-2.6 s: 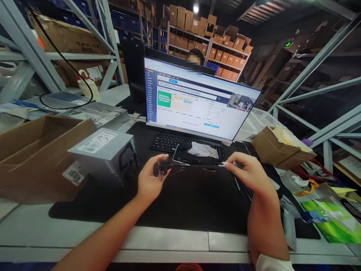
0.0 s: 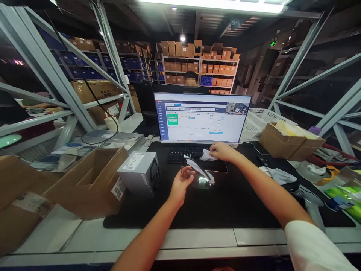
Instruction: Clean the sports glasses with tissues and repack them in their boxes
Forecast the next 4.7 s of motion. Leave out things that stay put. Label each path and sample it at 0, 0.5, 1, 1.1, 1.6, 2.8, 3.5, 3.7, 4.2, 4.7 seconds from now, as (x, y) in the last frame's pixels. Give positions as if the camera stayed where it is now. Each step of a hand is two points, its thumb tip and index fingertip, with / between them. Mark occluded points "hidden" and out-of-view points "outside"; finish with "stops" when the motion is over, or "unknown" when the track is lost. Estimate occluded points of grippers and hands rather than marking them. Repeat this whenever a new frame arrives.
sports glasses: (200, 175) (198, 175) (199, 172) (205, 177) (213, 177) (224, 194) (226, 183) (222, 177) (217, 172) hidden
white tissue sleeve: (208, 155) (226, 167) (249, 182) (259, 188) (242, 198) (234, 191) (236, 189) (230, 198) (218, 191) (218, 187)
left hand: (193, 175)/(190, 168) (190, 175)/(188, 168) (193, 175)/(189, 168) (199, 176)/(195, 168) (211, 180)/(205, 170) (220, 199)/(218, 190) (219, 191)/(224, 189) (220, 188)/(218, 191) (212, 176)/(208, 181) (209, 171)/(205, 173)

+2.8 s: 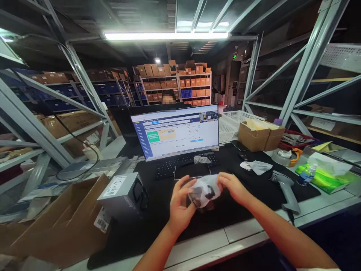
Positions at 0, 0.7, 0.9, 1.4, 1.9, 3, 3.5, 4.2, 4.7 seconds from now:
sports glasses: (202, 195) (205, 184) (201, 180) (195, 176) hidden hidden hidden hidden hidden
white tissue sleeve: (206, 189) (211, 187) (207, 197) (195, 193) (194, 189) (224, 174) (209, 165) (217, 177) (216, 167)
gray pouch with blue drawstring: (201, 160) (201, 160) (201, 160) (201, 160) (201, 160) (201, 146) (201, 179) (199, 185) (203, 191)
left hand: (199, 200)/(195, 192) (200, 193)/(205, 191) (200, 190)/(199, 194) (190, 181)/(188, 186) (187, 177)/(185, 180) (199, 141)/(200, 140) (197, 163)/(196, 152) (185, 169)/(194, 181) (203, 186)/(207, 175)
right hand: (212, 182)/(214, 190) (206, 174)/(210, 178) (205, 177)/(209, 180) (199, 172)/(206, 176) (202, 167)/(207, 175) (226, 161)/(220, 163) (204, 159)/(200, 163) (207, 170)/(208, 179) (236, 147)/(218, 153)

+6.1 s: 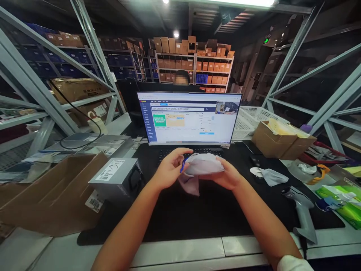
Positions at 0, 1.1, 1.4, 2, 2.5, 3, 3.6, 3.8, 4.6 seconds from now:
white tissue sleeve: (204, 164) (160, 183) (177, 171) (196, 165) hidden hidden hidden hidden hidden
gray pouch with blue drawstring: (190, 183) (205, 187) (210, 188) (197, 177) (197, 189) (188, 202) (195, 194) (204, 209) (221, 200)
black zippered glasses case: (198, 163) (198, 163) (198, 163) (198, 163) (198, 163) (198, 163) (198, 163) (198, 163) (185, 160)
left hand: (189, 163)/(192, 152) (195, 184)/(212, 174) (206, 191)/(216, 177) (191, 170)/(191, 169) (197, 179)/(185, 180) (184, 175)/(183, 181) (185, 157)/(180, 176) (240, 170)/(226, 186) (181, 162)/(172, 172)
right hand: (214, 156)/(199, 157) (192, 177)/(194, 190) (200, 182)/(206, 193) (204, 188)/(205, 169) (205, 201)/(210, 206) (214, 188)/(211, 187) (231, 188)/(235, 193) (210, 197)/(210, 181) (238, 206)/(237, 205)

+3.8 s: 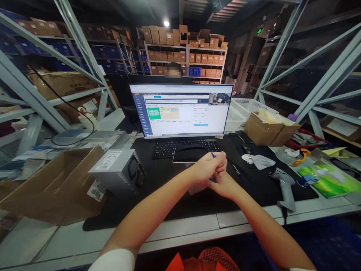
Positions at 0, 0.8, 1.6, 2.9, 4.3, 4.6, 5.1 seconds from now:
gray pouch with blue drawstring: (198, 187) (213, 183) (208, 182) (180, 197) (176, 191) (176, 195) (194, 187)
black zippered glasses case: (190, 153) (185, 149) (176, 196) (176, 204) (175, 199) (174, 204) (193, 196)
left hand: (227, 150)/(217, 165) (176, 149)/(168, 158) (184, 209)/(177, 186) (177, 203)/(177, 196) (172, 205)/(170, 203) (174, 213)/(167, 210) (188, 213)/(186, 199)
right hand: (204, 179)/(204, 166) (230, 186)/(229, 186) (230, 192)/(230, 187) (182, 216)/(186, 217) (178, 200)/(180, 203) (181, 202)/(182, 206) (209, 192)/(202, 188)

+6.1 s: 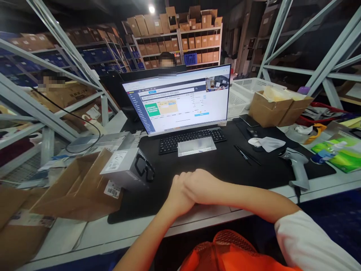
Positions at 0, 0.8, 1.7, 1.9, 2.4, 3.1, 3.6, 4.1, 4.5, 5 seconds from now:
black zippered glasses case: (195, 192) (192, 172) (183, 129) (181, 126) (194, 140) (195, 147) (193, 148) (198, 144) (212, 155) (202, 160)
gray inner box tray: (196, 147) (196, 147) (196, 147) (196, 147) (196, 147) (196, 147) (192, 150) (196, 148) (205, 158) (198, 164)
translucent box sleeve with glasses print: (127, 169) (127, 169) (127, 169) (127, 169) (127, 169) (127, 169) (127, 169) (140, 152) (172, 150) (165, 153)
left hand: (199, 188)/(199, 186) (163, 168)/(171, 171) (166, 127)/(165, 125) (166, 127)/(166, 126) unknown
right hand: (185, 188)/(190, 190) (212, 171)/(213, 174) (195, 144)/(194, 142) (201, 127)/(203, 122) (203, 129)/(204, 131) (203, 141)/(201, 133) (198, 158)/(195, 143) (203, 153)/(203, 138) (212, 168)/(216, 149) (208, 172)/(205, 154)

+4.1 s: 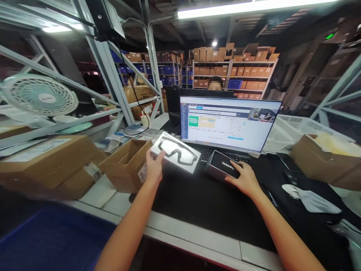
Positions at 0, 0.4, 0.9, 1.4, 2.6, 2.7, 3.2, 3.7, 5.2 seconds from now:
black zippered glasses case: (225, 165) (239, 182) (225, 184) (224, 175) hidden hidden hidden hidden hidden
gray inner box tray: (223, 169) (232, 182) (220, 184) (222, 176) hidden hidden hidden hidden hidden
translucent box sleeve with glasses print: (176, 152) (199, 161) (193, 161) (193, 161) (193, 163) (193, 164) (186, 159) (190, 160) (175, 153)
white wiping cloth: (317, 202) (317, 202) (317, 202) (317, 202) (309, 196) (308, 194) (352, 204) stops
left hand: (164, 151)/(157, 148) (187, 156)/(191, 160) (180, 155)/(178, 157) (183, 159)/(184, 160) (195, 171)/(181, 153) (195, 170)/(182, 153) (192, 169)/(180, 152) (194, 172)/(184, 157) (183, 159)/(161, 147)
right hand: (227, 176)/(231, 161) (234, 195)/(245, 178) (227, 197)/(230, 178) (244, 195)/(249, 180) (297, 192)/(305, 194) (302, 191)/(310, 195) (303, 176)/(311, 175) (283, 175)/(289, 171) (284, 175)/(286, 171)

